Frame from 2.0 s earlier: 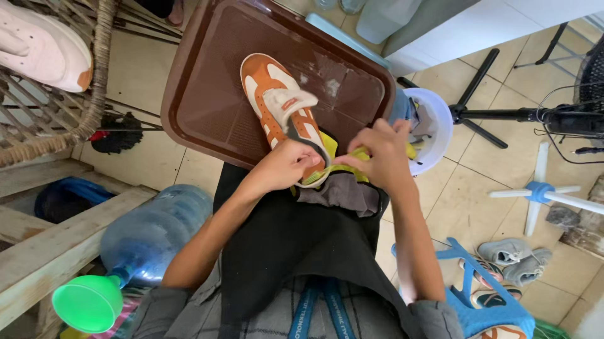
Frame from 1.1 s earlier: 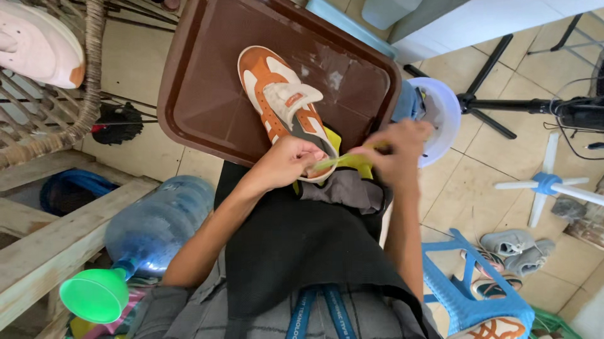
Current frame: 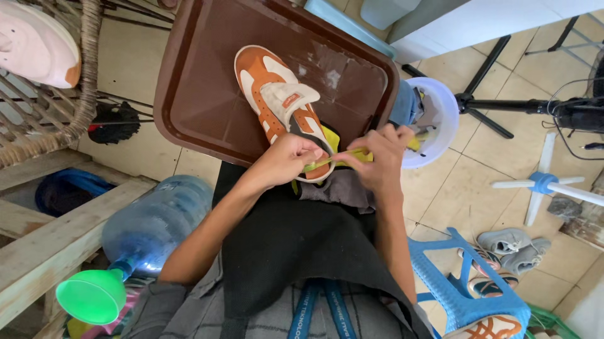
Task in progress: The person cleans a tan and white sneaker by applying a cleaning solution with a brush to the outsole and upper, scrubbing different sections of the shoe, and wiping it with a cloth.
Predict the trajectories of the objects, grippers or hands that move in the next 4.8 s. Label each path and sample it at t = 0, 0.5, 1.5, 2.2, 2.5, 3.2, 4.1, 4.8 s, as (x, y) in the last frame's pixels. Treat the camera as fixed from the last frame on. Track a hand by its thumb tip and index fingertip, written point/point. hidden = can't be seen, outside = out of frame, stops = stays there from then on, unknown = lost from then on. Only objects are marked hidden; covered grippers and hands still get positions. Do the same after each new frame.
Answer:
yellow-green toothbrush: (342, 157) (341, 155) (338, 155) (346, 155) (341, 157) (360, 149) (346, 158) (355, 152)
left hand: (320, 151)/(327, 158) (317, 151)/(326, 158) (319, 150)/(326, 160) (319, 150)/(327, 154) (320, 150)/(327, 154) (318, 153)/(326, 157) (317, 160)/(325, 150) (320, 153)/(324, 146)
right hand: (326, 156)/(347, 145) (325, 154)/(347, 147) (330, 155)/(351, 144) (338, 152)/(360, 145) (335, 155)/(357, 146) (355, 145)/(373, 140) (336, 158)/(359, 146) (351, 151)/(377, 137)

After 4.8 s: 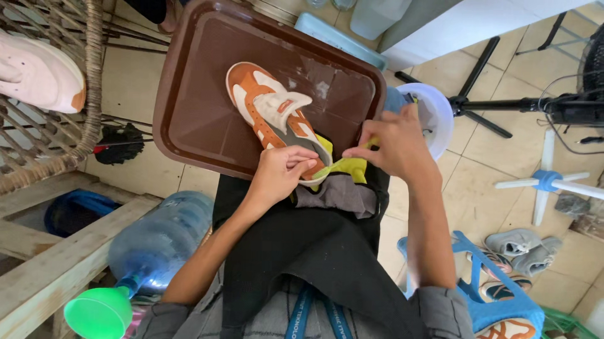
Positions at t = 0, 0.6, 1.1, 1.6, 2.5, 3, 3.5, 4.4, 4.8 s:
tan and white sneaker: (277, 118) (273, 118) (274, 119) (275, 119) hidden hidden hidden (291, 137) (288, 136)
yellow-green toothbrush: (347, 159) (342, 153) (337, 155) (350, 143) outside hidden outside (367, 195) (361, 203)
right hand: (344, 158)/(368, 143) (336, 156)/(360, 139) (330, 154)/(351, 142) (345, 138)/(366, 133) outside outside outside (364, 197)/(376, 196) (357, 204)/(368, 202)

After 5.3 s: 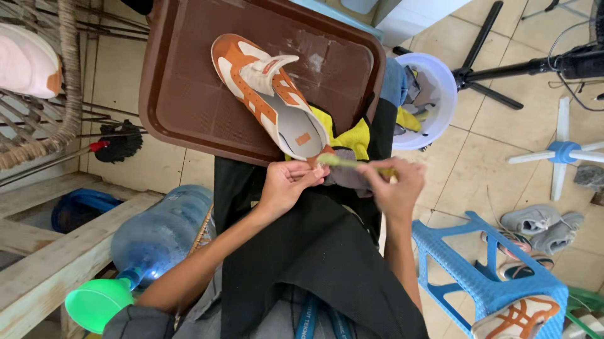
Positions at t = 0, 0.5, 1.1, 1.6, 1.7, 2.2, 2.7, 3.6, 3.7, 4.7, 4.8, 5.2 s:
yellow-green toothbrush: (357, 165) (359, 158) (360, 150) (353, 159) (356, 153) (358, 152) (350, 160) (313, 150) (327, 144) (338, 139) (338, 139) (362, 154)
left hand: (325, 173)/(324, 165) (324, 173)/(323, 166) (323, 173)/(324, 167) (323, 174)/(324, 169) (324, 173)/(324, 169) (321, 171)/(318, 170) (307, 164)/(291, 160) (301, 161)/(290, 160) (303, 161)/(291, 162) (311, 162)/(295, 163) stops
right hand: (350, 167)/(365, 166) (351, 163)/(368, 161) (350, 155)/(362, 152) (346, 161)/(359, 153) (351, 155)/(365, 149) (353, 154)/(373, 155) (352, 161)/(374, 165) (323, 141)/(343, 143) (341, 138)/(358, 134) (360, 137)/(366, 134) (357, 139)/(362, 135) (371, 152)/(384, 157)

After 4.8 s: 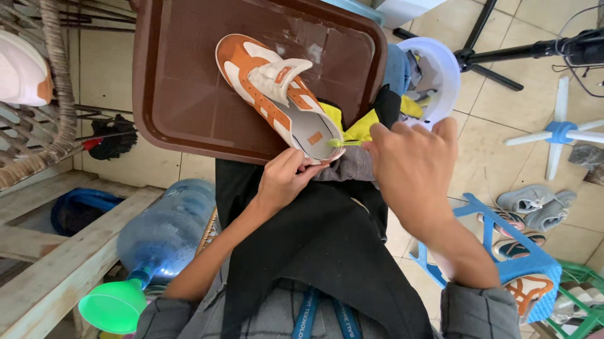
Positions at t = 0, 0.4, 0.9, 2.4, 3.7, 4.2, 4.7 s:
yellow-green toothbrush: (353, 143) (376, 156) (363, 153) (366, 143) (364, 143) (363, 141) (352, 147)
left hand: (322, 163)/(307, 166) (322, 163)/(308, 164) (343, 150)/(340, 150) (333, 149)/(336, 150) stops
right hand: (372, 143)/(378, 139) (385, 154)/(398, 158) (370, 149)/(381, 141) (367, 141)/(378, 134) (368, 141)/(379, 130) (364, 142)/(375, 132) (358, 144)/(369, 136)

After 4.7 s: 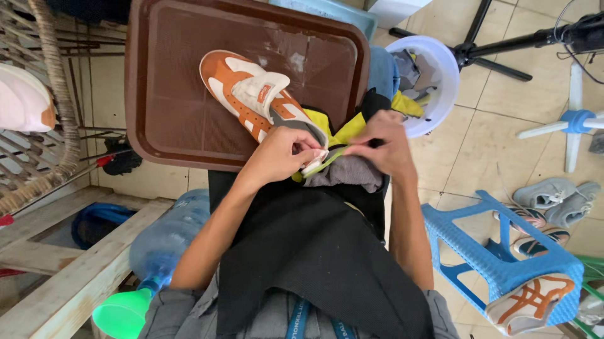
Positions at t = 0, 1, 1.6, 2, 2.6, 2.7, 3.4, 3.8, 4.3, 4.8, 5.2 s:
yellow-green toothbrush: (338, 153) (333, 156) (338, 155) (334, 163) (346, 155) (336, 161) (345, 158) (356, 147) (349, 151) (348, 154) (354, 147)
right hand: (343, 151)/(355, 142) (342, 152)/(353, 143) (345, 151)/(359, 142) (341, 157)/(353, 151) (358, 151)/(370, 145) (346, 156)/(358, 149) (348, 154)/(361, 145) (359, 146)/(371, 137) (354, 149)/(364, 141) (351, 150)/(361, 142) (359, 145)/(370, 136)

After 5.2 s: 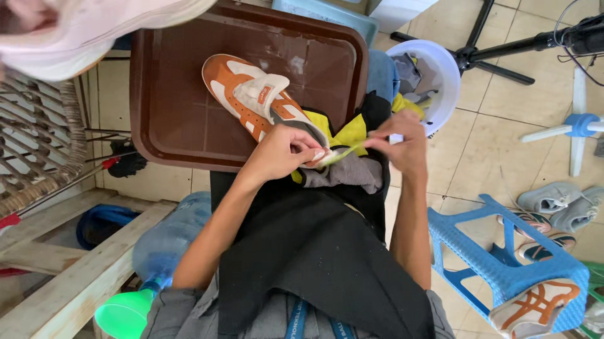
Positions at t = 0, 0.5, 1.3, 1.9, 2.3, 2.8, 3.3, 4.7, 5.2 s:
tan and white sneaker: (263, 104) (262, 106) (275, 110) (325, 117) (320, 111) (331, 115) (341, 115) (377, 91) (370, 75)
yellow-green toothbrush: (353, 148) (402, 130) (371, 167) (370, 176) (394, 140) (402, 100) (429, 87) (467, 71) (450, 49)
brown plastic tray: (248, 88) (248, 88) (248, 88) (248, 88) (248, 88) (248, 88) (248, 88) (339, 51) (328, 30)
left hand: (319, 156)/(323, 153) (325, 179)/(329, 150) (326, 177)/(331, 169) (347, 194)/(347, 192) (335, 183)/(338, 183) (349, 179)/(357, 176) (360, 183)/(363, 182) (349, 150)/(344, 153) (344, 127)/(341, 130)
right hand: (357, 146)/(368, 137) (403, 130)/(415, 127) (393, 178)/(375, 159) (406, 196)/(384, 187) (422, 148)/(422, 163) (387, 132)/(402, 140) (389, 127)/(408, 127) (427, 102)/(444, 114) (422, 77)/(436, 92)

